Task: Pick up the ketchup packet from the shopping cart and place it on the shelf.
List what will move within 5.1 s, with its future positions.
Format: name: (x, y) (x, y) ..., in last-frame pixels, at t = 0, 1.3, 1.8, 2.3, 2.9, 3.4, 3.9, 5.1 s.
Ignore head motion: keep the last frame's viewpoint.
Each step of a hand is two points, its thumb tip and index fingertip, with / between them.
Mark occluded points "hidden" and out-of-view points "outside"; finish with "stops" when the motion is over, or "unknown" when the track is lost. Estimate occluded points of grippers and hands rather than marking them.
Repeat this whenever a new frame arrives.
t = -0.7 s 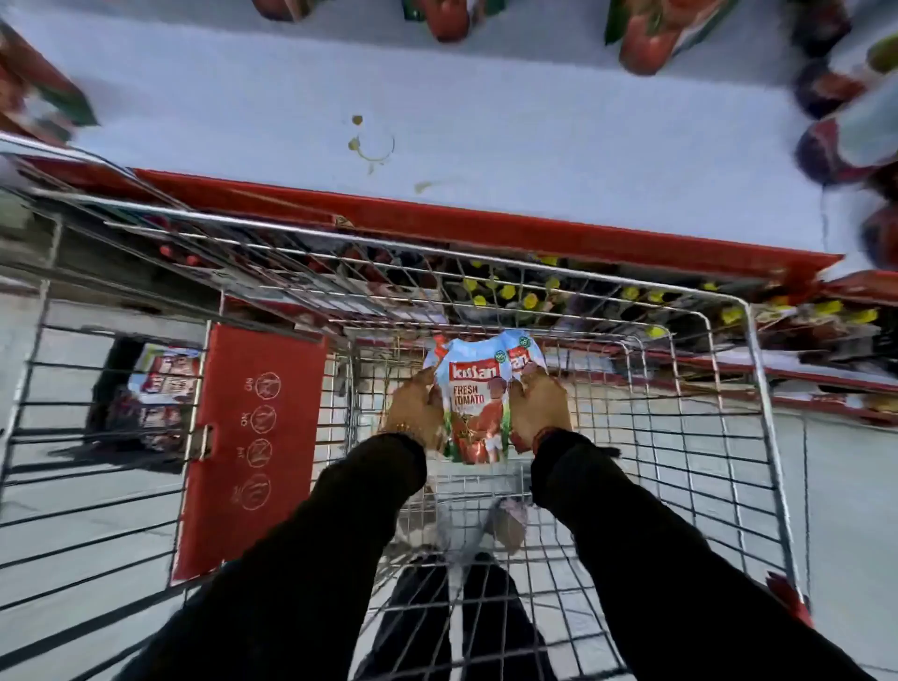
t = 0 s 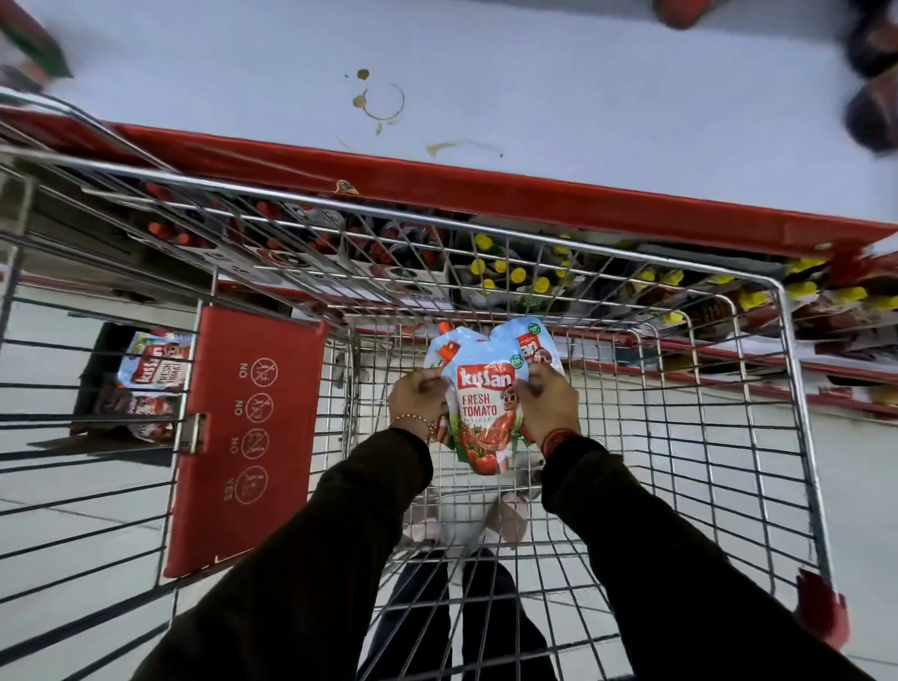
Kissan ketchup pouch: (484, 404) outside (208, 25) (193, 40) (165, 49) stops
Kissan ketchup pouch: (446, 350) (446, 350) (446, 350) (446, 350) (446, 350) (447, 382) (450, 386) (459, 363)
left hand: (439, 384)/(443, 377) outside outside outside (347, 325)/(358, 314) (418, 357)/(413, 361) (423, 361)/(421, 368) (374, 353)/(381, 355)
right hand: (523, 381)/(522, 379) outside outside outside (448, 362)/(455, 356) (481, 386)/(492, 396) (478, 398)/(475, 403) (524, 389)/(526, 386)

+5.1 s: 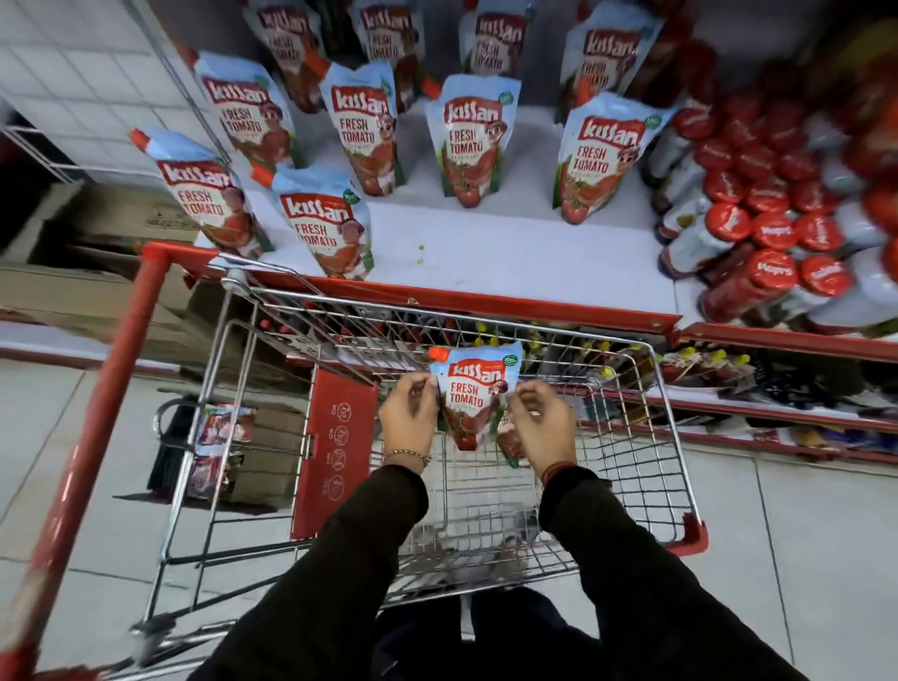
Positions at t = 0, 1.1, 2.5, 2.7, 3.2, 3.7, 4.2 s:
Kissan ketchup pouch: (473, 393) (462, 240) (445, 244) stops
Kissan ketchup pouch: (511, 440) (511, 440) (515, 419) (515, 420) (528, 420) (566, 384) (649, 261)
left hand: (433, 381)/(437, 382) (419, 218)/(418, 216) (487, 419)/(484, 421) (485, 425)/(490, 419) (499, 416)/(501, 415) (523, 367)/(520, 361) (586, 239)/(587, 238)
right hand: (510, 400)/(511, 398) (503, 244)/(506, 242) (535, 404)/(537, 406) (536, 407)/(536, 405) (553, 408)/(552, 411) (602, 375)/(597, 373) (686, 256)/(693, 255)

